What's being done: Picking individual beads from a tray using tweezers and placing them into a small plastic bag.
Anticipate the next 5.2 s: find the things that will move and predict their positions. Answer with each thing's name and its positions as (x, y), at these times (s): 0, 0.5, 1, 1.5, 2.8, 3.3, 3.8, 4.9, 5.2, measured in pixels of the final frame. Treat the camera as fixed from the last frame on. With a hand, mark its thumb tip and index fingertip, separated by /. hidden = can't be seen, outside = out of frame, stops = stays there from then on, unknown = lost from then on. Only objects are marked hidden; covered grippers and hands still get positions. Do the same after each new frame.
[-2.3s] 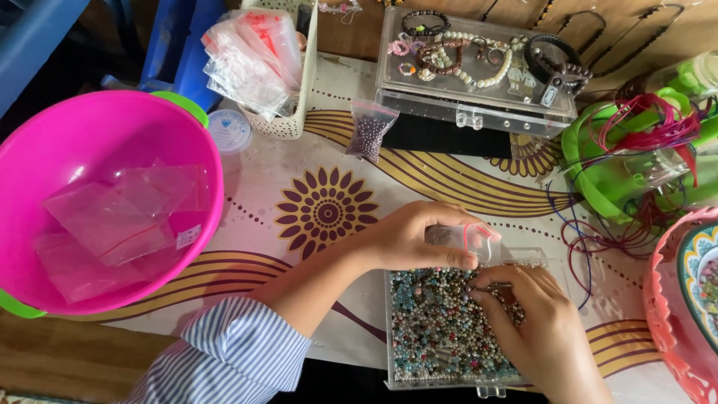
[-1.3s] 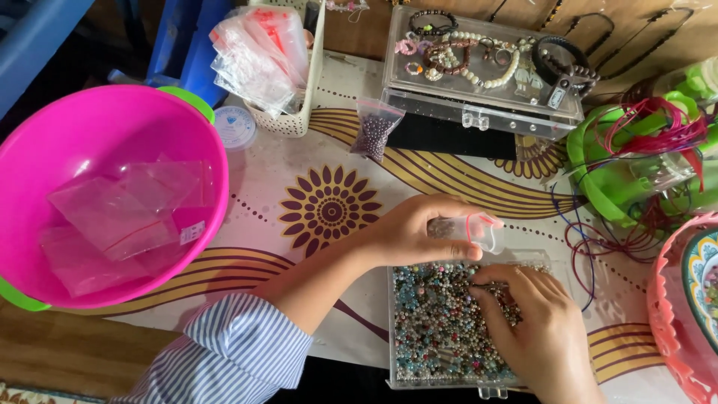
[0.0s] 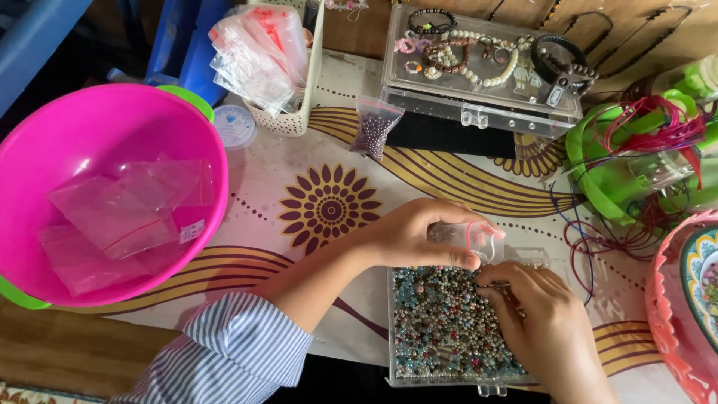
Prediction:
small clear zip bag with red seal: (466, 238) (466, 251) (466, 217) (464, 230) (465, 241) (465, 251) (460, 225) (458, 246) (458, 245)
metal tweezers: (520, 290) (543, 298) (503, 282) hidden hidden (547, 290) hidden (532, 307) (493, 296)
left hand: (475, 265)/(499, 235) (474, 285)/(504, 251) (474, 251)/(492, 195) (475, 257)/(495, 221) (473, 269)/(498, 231) (472, 284)/(503, 248) (472, 254)/(495, 203) (466, 274)/(498, 237) (468, 272)/(497, 237)
right hand: (486, 291)/(483, 283) (536, 291)/(540, 299) (490, 285)/(486, 276) (492, 284)/(486, 279) (474, 288)/(475, 276) (525, 282)/(545, 288) (484, 295)/(484, 282) (506, 308)/(515, 302) (476, 296)/(475, 292)

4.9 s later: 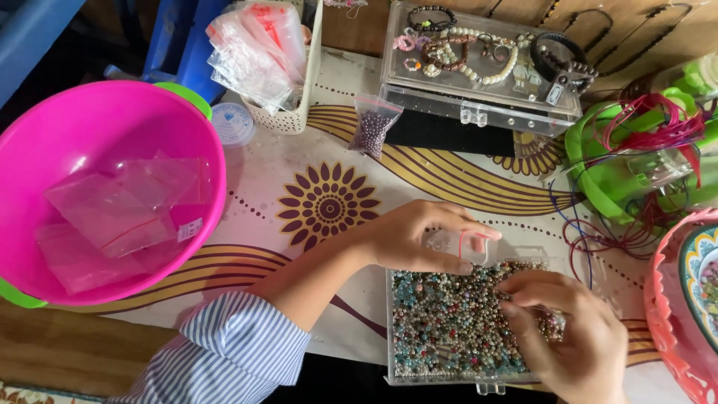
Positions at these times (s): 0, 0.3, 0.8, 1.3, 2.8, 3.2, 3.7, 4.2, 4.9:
metal tweezers: (532, 305) (493, 294) (516, 301) (545, 308) hidden hidden hidden hidden hidden
right hand: (506, 306)/(515, 300) (476, 294)/(475, 290) (475, 292)/(474, 290) (527, 306)/(536, 306) (481, 320)/(484, 318) (462, 315)/(459, 308) (463, 310)/(457, 311) (474, 321)/(469, 318) (459, 320)/(455, 323)

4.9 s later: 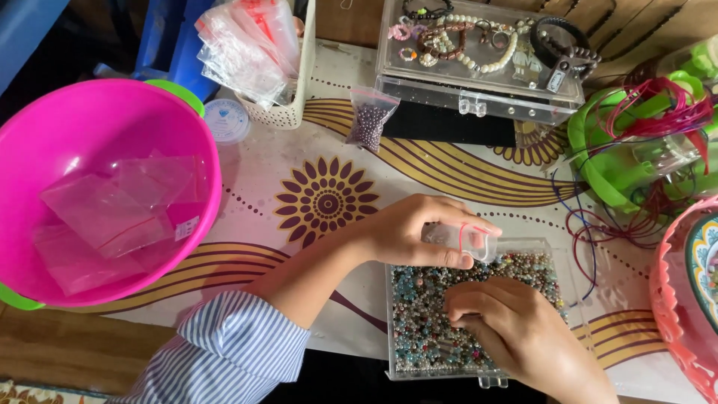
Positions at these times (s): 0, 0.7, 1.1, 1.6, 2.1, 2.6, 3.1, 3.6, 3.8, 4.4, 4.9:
metal tweezers: hidden (556, 288) (547, 297) (555, 299) (563, 301) hidden hidden hidden hidden hidden (549, 284)
right hand: (461, 314)/(457, 318) (536, 280)/(549, 287) (530, 294)/(540, 298) (459, 310)/(453, 316) (540, 298)/(552, 302) (477, 320)/(473, 315) (466, 322)/(463, 319) (465, 321)/(458, 320) (466, 319)/(458, 322) (465, 319)/(459, 316) (537, 278)/(545, 284)

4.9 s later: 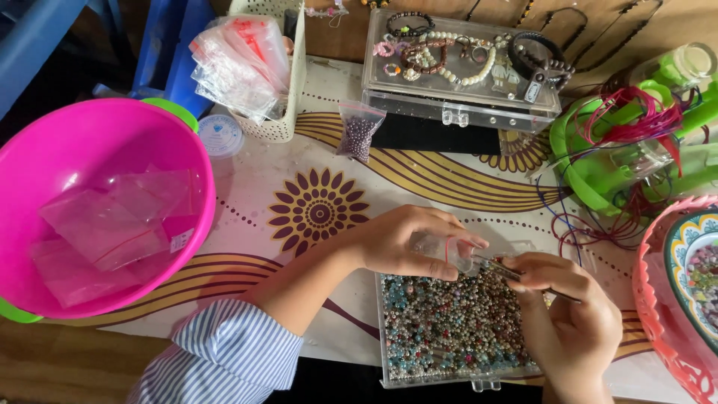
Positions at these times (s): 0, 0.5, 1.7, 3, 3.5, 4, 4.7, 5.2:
right hand: (521, 278)/(528, 283) (465, 321)/(450, 314) (459, 324)/(454, 311) (458, 331)/(452, 323) (455, 333)/(440, 325) (522, 301)/(552, 301) (460, 329)/(450, 321) (461, 332)/(455, 327)

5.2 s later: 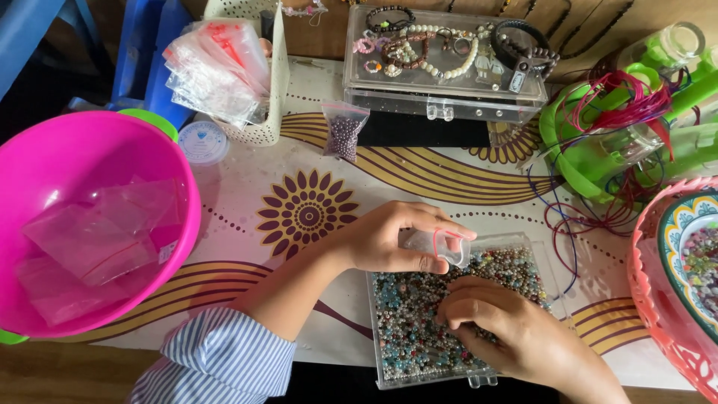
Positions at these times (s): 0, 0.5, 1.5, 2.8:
right hand: (452, 327)/(446, 323) (457, 326)/(451, 324) (465, 335)/(462, 335) (483, 327)/(488, 328)

